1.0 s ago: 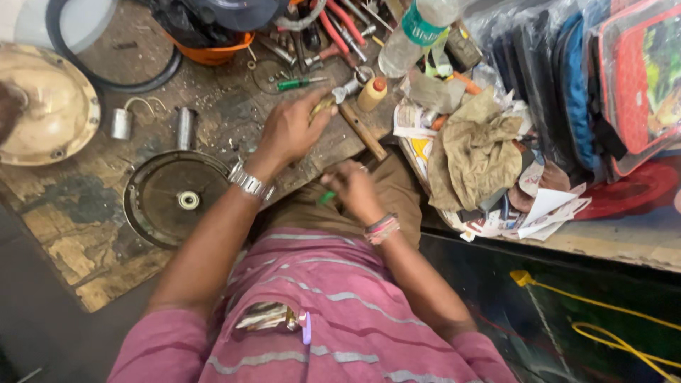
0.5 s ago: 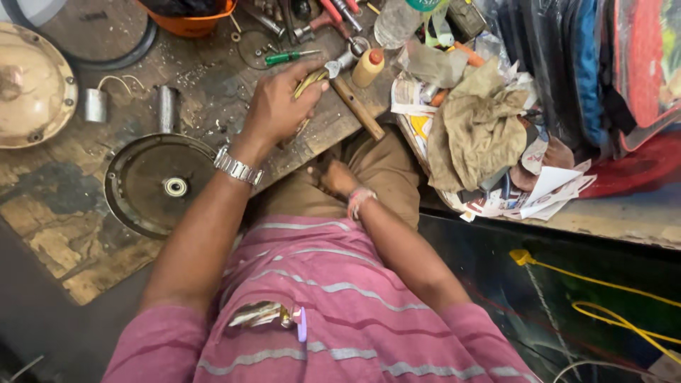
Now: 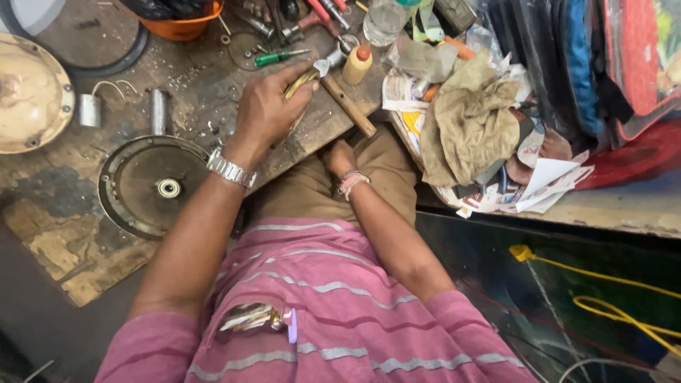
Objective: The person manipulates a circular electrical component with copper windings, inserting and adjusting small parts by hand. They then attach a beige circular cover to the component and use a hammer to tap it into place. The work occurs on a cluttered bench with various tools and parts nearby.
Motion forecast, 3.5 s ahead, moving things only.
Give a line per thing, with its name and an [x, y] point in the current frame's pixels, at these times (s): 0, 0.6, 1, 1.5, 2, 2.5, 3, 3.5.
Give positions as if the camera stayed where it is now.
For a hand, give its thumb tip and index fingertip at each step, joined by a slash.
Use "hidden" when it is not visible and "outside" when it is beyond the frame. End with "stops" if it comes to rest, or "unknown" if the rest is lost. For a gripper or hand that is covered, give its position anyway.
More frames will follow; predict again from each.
circular stator with copper windings: [298, 94] [279, 106] [279, 92] [283, 86] [284, 116] [285, 118] [294, 113] [280, 118]
green lighter: hidden hidden hidden hidden [387, 143] [357, 90] [345, 137] hidden
left hand: [312, 88]/[307, 64] [282, 72]/[280, 48] [285, 67]/[281, 41] [302, 78]/[299, 55] [312, 78]/[318, 59] [311, 97]/[313, 76] [312, 117]/[311, 107] [302, 73]/[297, 55]
right hand: [316, 149]/[325, 143] [295, 100]/[295, 94] [290, 89]/[292, 85] [307, 118]/[308, 116] [378, 151]/[380, 148] [362, 88]/[365, 80] [360, 110]/[338, 117] [331, 111]/[341, 106]

